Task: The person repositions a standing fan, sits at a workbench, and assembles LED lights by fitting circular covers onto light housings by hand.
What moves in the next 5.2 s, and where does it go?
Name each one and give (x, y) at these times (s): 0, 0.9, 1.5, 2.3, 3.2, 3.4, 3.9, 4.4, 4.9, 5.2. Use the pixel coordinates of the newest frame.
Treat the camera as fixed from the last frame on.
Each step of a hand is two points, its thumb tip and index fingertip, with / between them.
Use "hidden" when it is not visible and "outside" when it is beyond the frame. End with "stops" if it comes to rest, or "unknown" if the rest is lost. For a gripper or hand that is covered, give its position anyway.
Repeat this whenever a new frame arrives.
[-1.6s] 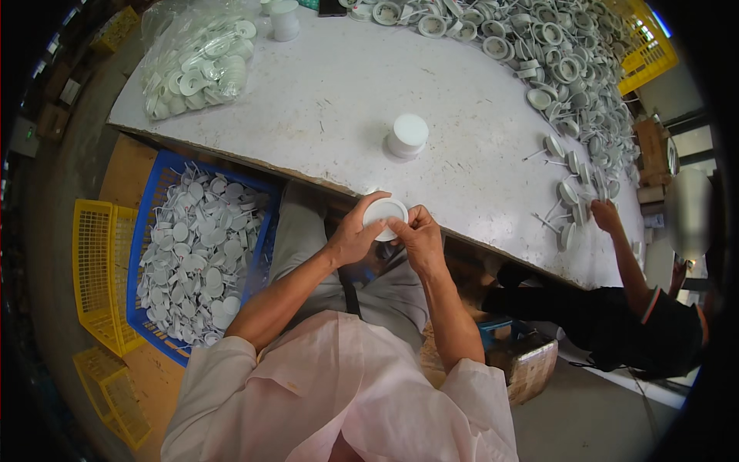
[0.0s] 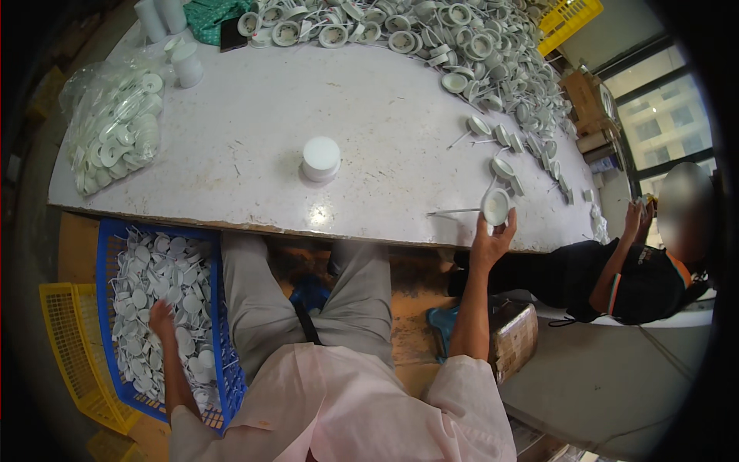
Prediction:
white round LED housing: (495, 207) (296, 242) (286, 252) (301, 245) (312, 248) (309, 251) (313, 252) (206, 254) hidden hidden
translucent white circular cover: hidden (322, 150) (323, 151) (362, 192) (317, 240) (316, 241) (319, 245) (205, 253) hidden hidden
left hand: (161, 306)/(160, 301) (326, 265)/(308, 209) (315, 271)/(292, 226) (319, 267)/(299, 223) (328, 259)/(316, 221) (322, 250)/(312, 220) (319, 249)/(317, 225) (214, 256)/(195, 243) (145, 324)/(143, 323) (134, 337)/(126, 337)
right hand: (480, 217)/(509, 211) (322, 255)/(342, 213) (339, 143)/(350, 157) (373, 189)/(371, 186) (343, 261)/(331, 251) (338, 263)/(325, 251) (337, 265)/(328, 256) (471, 206)/(499, 198) (506, 201)/(523, 211) (492, 220)/(519, 219)

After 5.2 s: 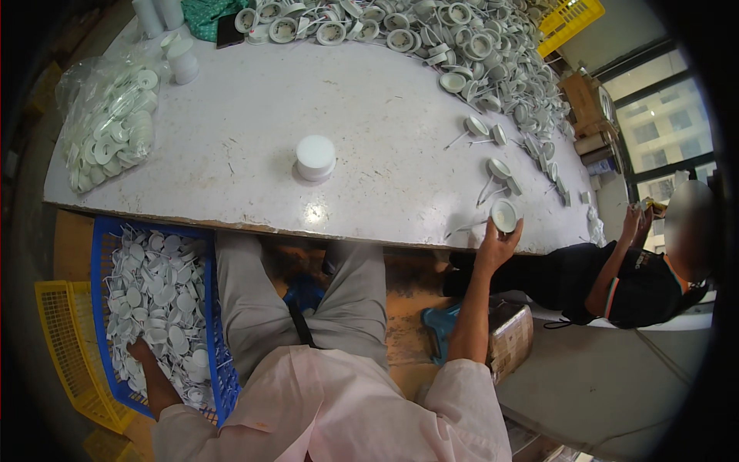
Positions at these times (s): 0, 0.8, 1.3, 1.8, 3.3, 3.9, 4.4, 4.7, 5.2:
white round LED housing: (503, 215) (312, 242) (292, 256) (291, 262) (299, 251) (304, 248) (268, 243) (163, 278) hidden
translucent white circular cover: hidden (309, 153) (315, 153) (345, 160) (301, 247) (306, 247) (269, 242) (163, 278) hidden
left hand: (134, 336)/(126, 336) (335, 269)/(311, 210) (311, 278)/(290, 232) (310, 281)/(292, 237) (306, 252)/(301, 223) (308, 251)/(302, 223) (273, 247)/(258, 221) (162, 275)/(153, 272) (133, 338)/(133, 342)
right hand: (490, 221)/(518, 219) (328, 259)/(353, 217) (329, 148)/(341, 155) (361, 156)/(361, 166) (324, 264)/(311, 252) (336, 262)/(330, 238) (341, 242)/(342, 230) (497, 200)/(522, 207) (500, 198)/(522, 207)

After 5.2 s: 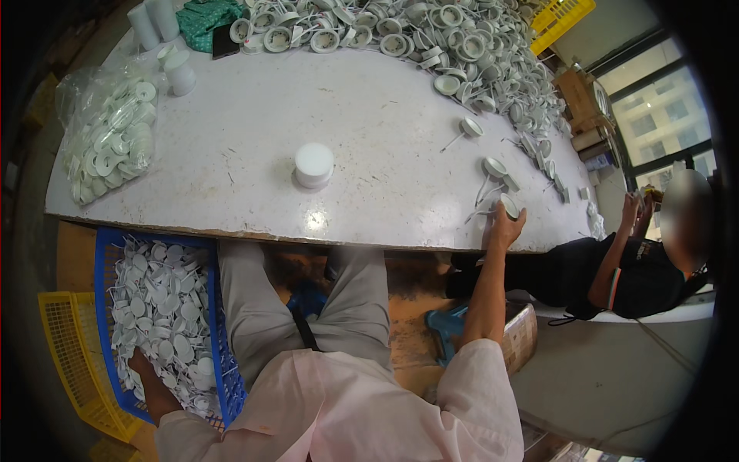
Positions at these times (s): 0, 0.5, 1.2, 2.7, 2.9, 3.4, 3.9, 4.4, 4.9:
white round LED housing: (509, 206) (433, 212) (306, 246) (294, 251) (301, 250) (309, 253) (307, 259) (284, 252) (156, 299)
translucent white circular cover: hidden hidden (317, 159) (343, 212) (342, 230) (310, 250) (307, 257) (284, 252) (156, 299)
left hand: (134, 345)/(133, 348) (266, 288)/(262, 265) (331, 270)/(305, 216) (315, 272)/(294, 225) (321, 272)/(301, 225) (321, 261)/(311, 228) (314, 260)/(309, 233) (277, 245)/(276, 229) (155, 301)/(150, 295)
right hand: (500, 201)/(522, 210) (419, 227)/(467, 203) (334, 262)/(348, 216) (358, 214)/(357, 219) (357, 236)/(356, 223) (341, 272)/(324, 251) (331, 276)/(320, 258) (343, 270)/(339, 249) (496, 202)/(519, 211)

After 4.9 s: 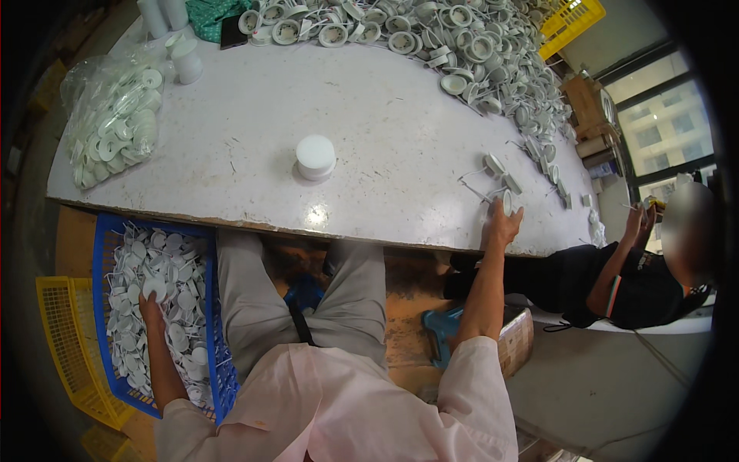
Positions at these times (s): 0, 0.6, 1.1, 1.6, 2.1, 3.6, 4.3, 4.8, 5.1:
white round LED housing: (508, 203) (478, 197) (344, 224) (275, 239) (269, 247) (295, 243) (297, 247) stops
translucent white circular cover: hidden hidden hidden (309, 152) (321, 149) (302, 236) (305, 242) (308, 246) (300, 246)
left hand: (152, 292)/(147, 286) (143, 333)/(135, 333) (301, 282)/(284, 230) (309, 261)/(281, 209) (300, 263)/(275, 217) (309, 249)/(292, 218) (297, 240)/(298, 220) (304, 243)/(306, 223) (306, 258)/(299, 226)
right hand: (495, 201)/(518, 211) (467, 207)/(504, 195) (354, 235)/(388, 198) (328, 234)/(340, 195) (336, 143)/(345, 155) (313, 234)/(323, 226) (316, 237)/(326, 231) (320, 243)/(330, 237) (311, 245)/(323, 240)

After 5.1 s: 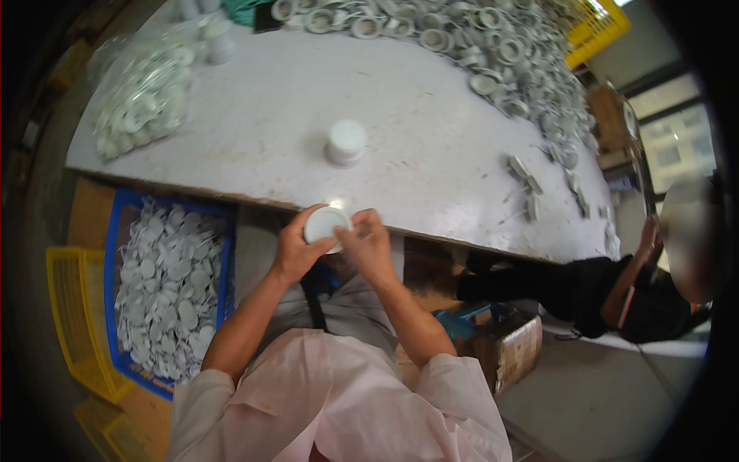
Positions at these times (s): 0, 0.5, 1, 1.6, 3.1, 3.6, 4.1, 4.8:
white round LED housing: (327, 229) (179, 255) hidden hidden hidden hidden hidden hidden
white round LED housing: (532, 208) (539, 211) (531, 213) (360, 217) (306, 221) (320, 220) (322, 222) (303, 226)
translucent white circular cover: (327, 229) (179, 255) hidden hidden hidden hidden hidden hidden
translucent white circular cover: hidden hidden hidden (349, 135) (373, 172) (331, 217) (328, 220) (303, 226)
left hand: (332, 241)/(327, 210) (174, 255)/(173, 249) (153, 291)/(146, 288) (374, 251)/(360, 192) (332, 244)/(314, 199) (341, 239)/(323, 195) (332, 229)/(323, 198) (301, 216)/(301, 204)
right hand: (337, 229)/(350, 225) (527, 206)/(554, 217) (517, 214)/(547, 218) (360, 231)/(405, 199) (388, 178)/(384, 182) (348, 217)/(350, 214) (340, 216)/(350, 213) (351, 216)/(359, 220)

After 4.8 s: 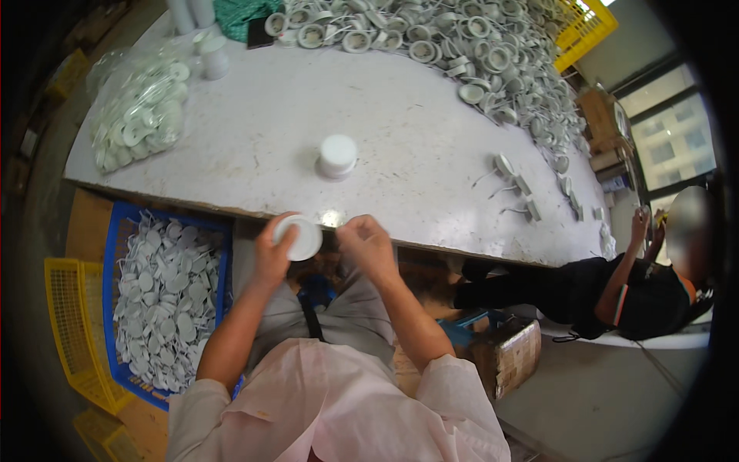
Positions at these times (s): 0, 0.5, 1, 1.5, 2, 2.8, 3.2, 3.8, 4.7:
white round LED housing: (297, 238) (162, 277) hidden hidden hidden hidden hidden hidden hidden
white round LED housing: (503, 165) (506, 167) (463, 157) (390, 226) (362, 245) (312, 236) (305, 235) (308, 231) (320, 231)
translucent white circular cover: (297, 238) (162, 277) hidden hidden hidden hidden hidden hidden hidden
translucent white circular cover: hidden hidden hidden hidden hidden (346, 148) (346, 148) (367, 173) (330, 225)
left hand: (295, 228)/(295, 217) (159, 281)/(156, 274) (169, 296)/(165, 288) (365, 271)/(354, 238) (376, 271)/(353, 229) (339, 253)/(310, 214) (333, 252)/(307, 214) (331, 249)/(307, 212) (333, 243)/(317, 209)
right hand: (343, 228)/(352, 231) (489, 178)/(494, 188) (462, 200)/(467, 205) (402, 277)/(405, 275) (363, 290)/(366, 284) (370, 160)/(379, 164) (358, 148)/(365, 161) (379, 175)/(377, 181) (341, 224)/(351, 225)

